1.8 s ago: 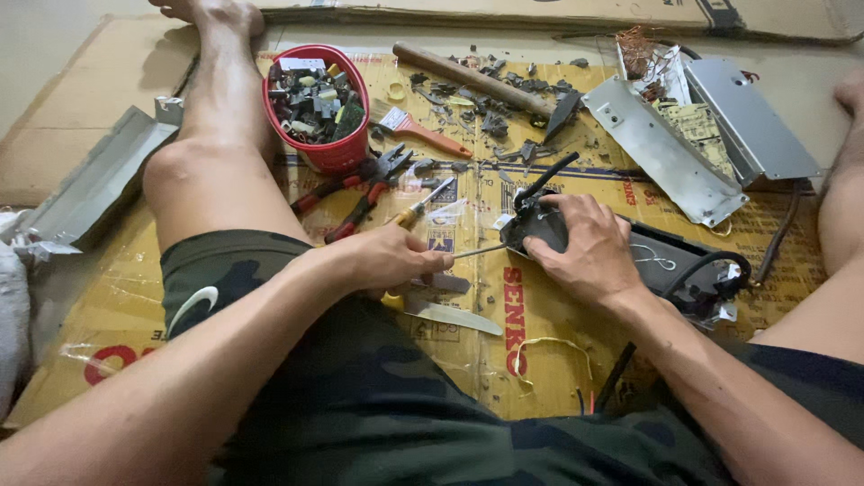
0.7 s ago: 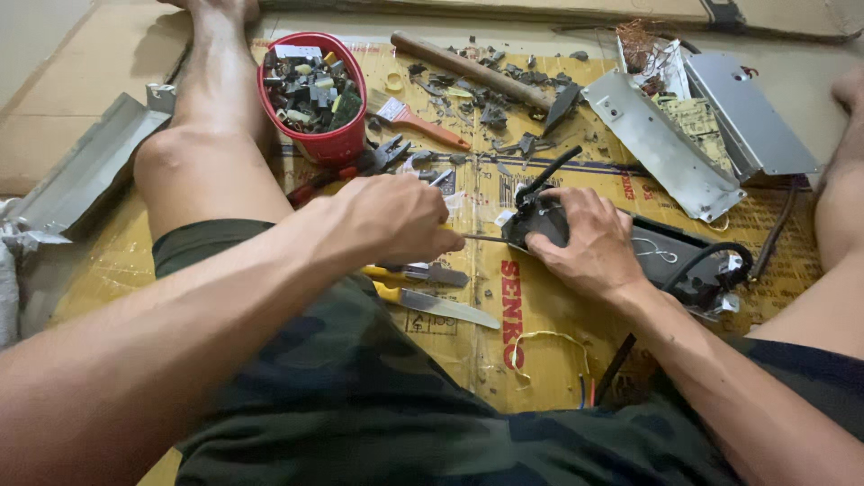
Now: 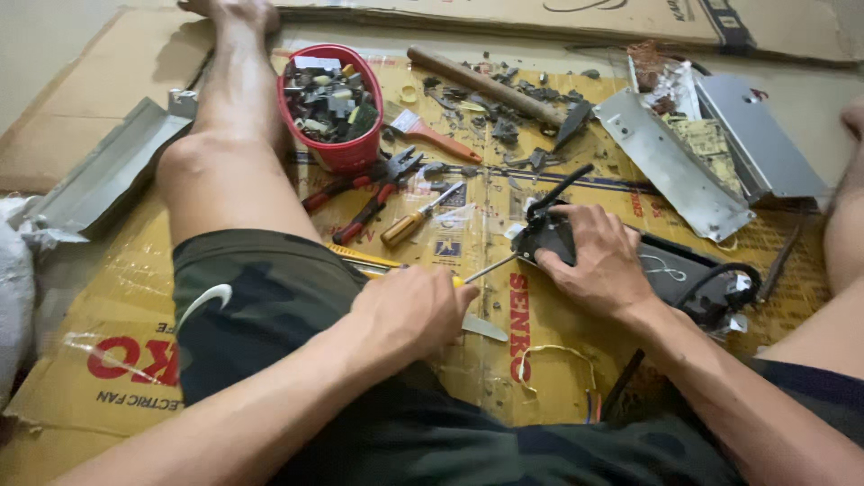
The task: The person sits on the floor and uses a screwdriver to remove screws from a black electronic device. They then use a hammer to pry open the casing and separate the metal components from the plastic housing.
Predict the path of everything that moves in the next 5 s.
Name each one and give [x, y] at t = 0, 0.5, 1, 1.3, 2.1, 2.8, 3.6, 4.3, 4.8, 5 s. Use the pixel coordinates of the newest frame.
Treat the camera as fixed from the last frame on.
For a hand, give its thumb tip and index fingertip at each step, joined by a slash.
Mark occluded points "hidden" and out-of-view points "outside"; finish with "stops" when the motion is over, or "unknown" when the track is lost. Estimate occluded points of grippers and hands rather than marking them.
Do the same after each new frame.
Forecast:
black electronic device with cables: [639, 267] [640, 269] [641, 268] [642, 266] [632, 278] [631, 284] stops
yellow and red screwdriver: [458, 282] [458, 251] [444, 262] [445, 259] [446, 255] [442, 255] [441, 254] [466, 243] [452, 265] [450, 269]
left hand: [472, 284]/[436, 296] [470, 253]/[435, 263] [459, 256]/[428, 278] [460, 249]/[424, 274] [467, 257]/[427, 263] [461, 260]/[426, 261] [460, 257]/[417, 259] [474, 243]/[431, 261] [469, 248]/[425, 274] [463, 262]/[427, 288]
right hand: [541, 256]/[552, 212] [543, 258]/[551, 211] [543, 257]/[548, 218] [540, 252]/[544, 241] [534, 247]/[547, 259] [526, 237]/[540, 256] [526, 238]/[539, 252] [527, 236]/[538, 252] [531, 235]/[538, 252] [534, 240]/[537, 249]

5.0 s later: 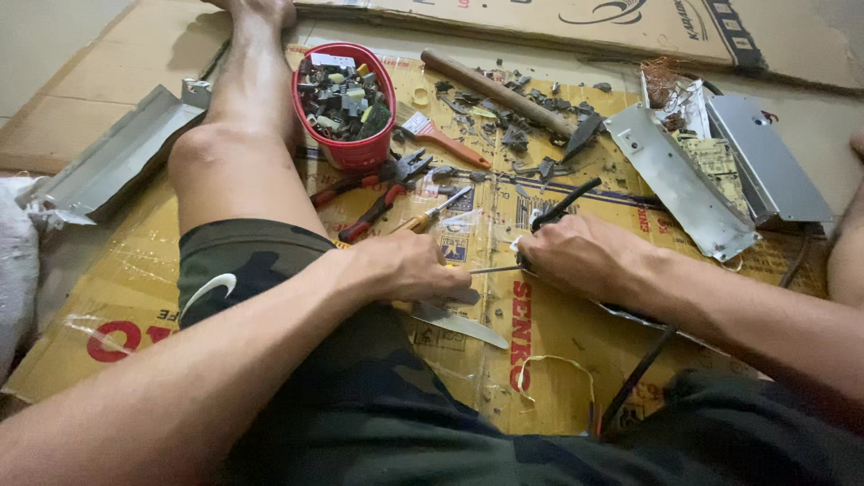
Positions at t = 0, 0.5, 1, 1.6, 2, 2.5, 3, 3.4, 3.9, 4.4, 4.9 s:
black electronic device with cables: [632, 297] [644, 271] [647, 269] [652, 265] [654, 264] [657, 266] [653, 271] stops
yellow and red screwdriver: [455, 271] [473, 255] [458, 268] [459, 273] [464, 268] [472, 271] [475, 273] [473, 270] [468, 236] [441, 213] [446, 212]
left hand: [468, 265]/[431, 289] [490, 257]/[435, 253] [471, 277]/[428, 287] [468, 270]/[429, 289] [479, 243]/[438, 280] [487, 250]/[443, 289] [492, 249]/[446, 283] [492, 245]/[447, 280] [476, 205]/[447, 246] [438, 236]/[424, 220] [445, 242]/[427, 230]
right hand: [541, 247]/[543, 256] [543, 262]/[548, 269] [538, 257]/[541, 259] [543, 253]/[544, 265] [551, 249]/[549, 265] [553, 254]/[549, 266] [568, 266]/[563, 272] [566, 269]/[566, 268] [592, 255]/[583, 253] [597, 252]/[592, 247] [592, 262]/[588, 252]

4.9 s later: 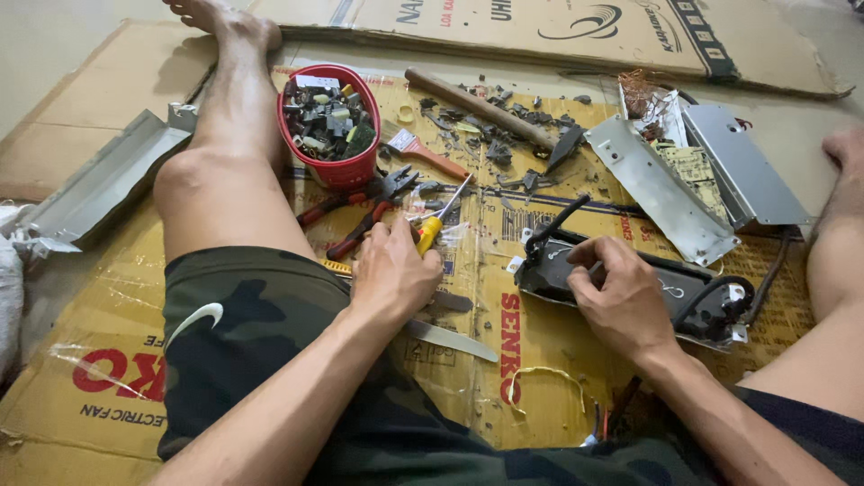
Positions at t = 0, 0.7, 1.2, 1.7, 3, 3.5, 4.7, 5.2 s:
black electronic device with cables: [637, 286] [639, 288] [640, 285] [633, 288] [640, 289] [629, 286] [615, 273] [610, 273]
yellow and red screwdriver: [431, 229] [435, 226] [445, 230] [438, 240] [438, 240] [443, 236] [375, 193] [375, 193]
wooden-handled flat screwdriver: [417, 223] [417, 223] [417, 223] [417, 223] [417, 223] [417, 223] [429, 226] [538, 234]
left hand: [430, 259]/[413, 247] [444, 255]/[434, 255] [459, 269]/[450, 271] [502, 302]/[501, 300] [336, 127]/[331, 123] [432, 271]/[417, 257] [412, 269]/[398, 247] [502, 258]/[484, 260]
right hand: [576, 274]/[572, 265] [579, 272]/[573, 262] [566, 277]/[561, 268] [512, 317]/[505, 299] [516, 301]/[553, 236] [555, 289]/[578, 238] [531, 275]/[562, 236] [527, 275]/[566, 238]

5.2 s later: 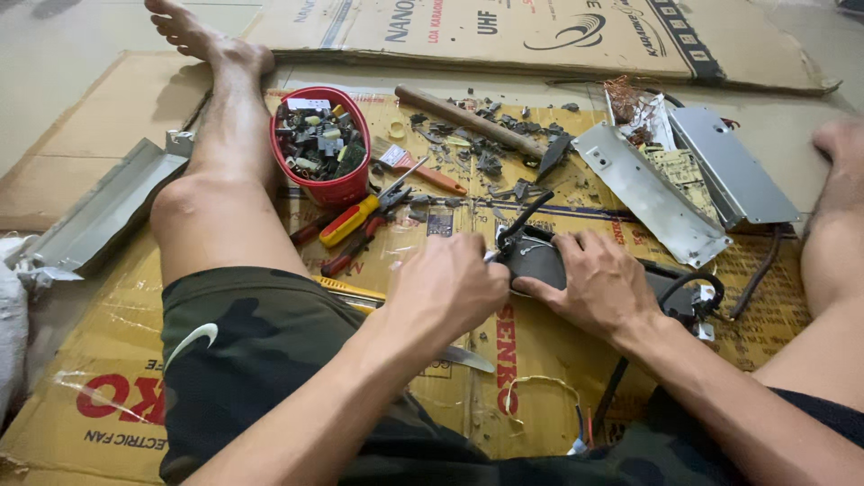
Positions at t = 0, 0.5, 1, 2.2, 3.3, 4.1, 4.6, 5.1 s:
wooden-handled flat screwdriver: [487, 258] hidden hidden hidden hidden hidden [517, 299] [517, 299]
left hand: [490, 270]/[474, 272] [524, 283]/[498, 287] [530, 268]/[516, 275] [514, 282]/[510, 304] [551, 310]/[547, 314] [533, 296]/[526, 318] [490, 304]/[504, 280] [529, 283]/[526, 288]
right hand: [519, 284]/[558, 246] [526, 285]/[555, 247] [536, 285]/[556, 246] [529, 282]/[560, 251] [558, 281]/[562, 250] [544, 284]/[568, 256] [528, 275]/[570, 251] [554, 278]/[571, 260]

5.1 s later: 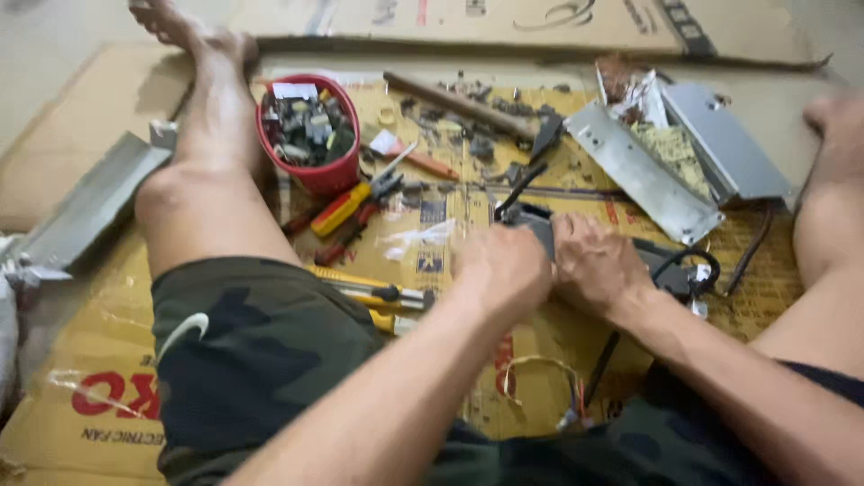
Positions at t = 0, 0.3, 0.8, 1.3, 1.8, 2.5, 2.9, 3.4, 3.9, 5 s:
black electronic device with cables: [601, 258] [599, 254] [598, 254] [597, 247] [598, 246] [593, 238] [532, 242] [522, 223] [522, 230] [529, 239]
wooden-handled flat screwdriver: [511, 279] [511, 279] [512, 278] [507, 279] [501, 272] [427, 248] [419, 258] [438, 258] [450, 266] [525, 296]
left hand: [523, 264]/[519, 269] [507, 277]/[511, 289] [496, 324]/[506, 302] [502, 291]/[513, 276] [503, 276]/[506, 274] [444, 263]/[443, 262] [434, 260]/[434, 259] [453, 267]/[457, 268] [460, 274]/[461, 276] [548, 290]/[536, 302]
right hand: [548, 258]/[564, 240] [530, 253]/[562, 233] [520, 257]/[561, 229] [525, 250]/[555, 218] [535, 265]/[549, 218] [538, 266]/[537, 212] [561, 271]/[500, 271] [498, 224]/[558, 207] [518, 287]/[568, 233] [556, 294]/[567, 237]

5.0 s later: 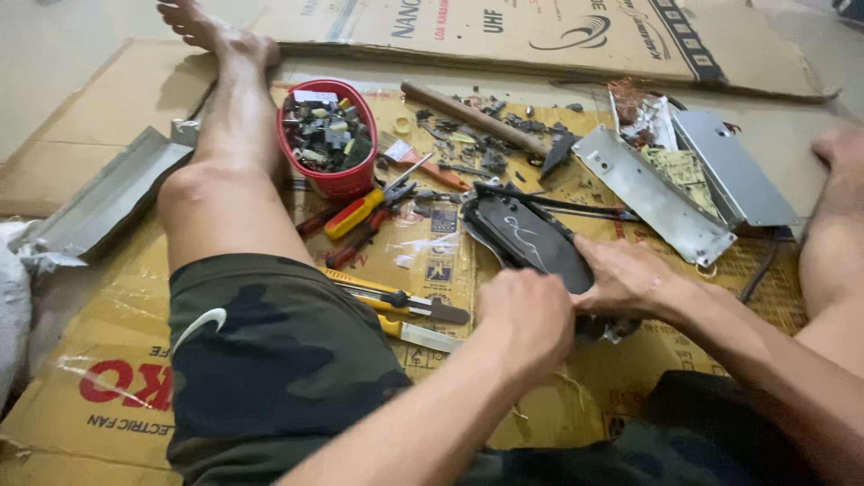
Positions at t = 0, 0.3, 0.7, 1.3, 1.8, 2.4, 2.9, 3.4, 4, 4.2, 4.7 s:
black electronic device with cables: [537, 252] [540, 256] [535, 256] [535, 249] [535, 250] [538, 250] [545, 251] [547, 262] [554, 271] stops
wooden-handled flat screwdriver: [533, 308] [550, 316] [540, 321] hidden hidden [556, 317] hidden hidden hidden hidden hidden
left hand: [555, 303]/[542, 314] [532, 317]/[532, 335] [540, 320]/[518, 338] [571, 322]/[562, 314] [567, 328]/[559, 314] [559, 323]/[538, 331] [529, 256]/[517, 272] [474, 253]/[455, 258] [478, 244]/[457, 244] [464, 239]/[459, 249] [483, 267]/[482, 279]
right hand: [561, 307]/[574, 253] [557, 299]/[579, 263] [565, 297]/[572, 232] [559, 310]/[567, 231] [562, 305]/[568, 230] [581, 285]/[565, 228] [518, 258]/[542, 221] [532, 278]/[547, 231] [523, 292]/[543, 242] stops

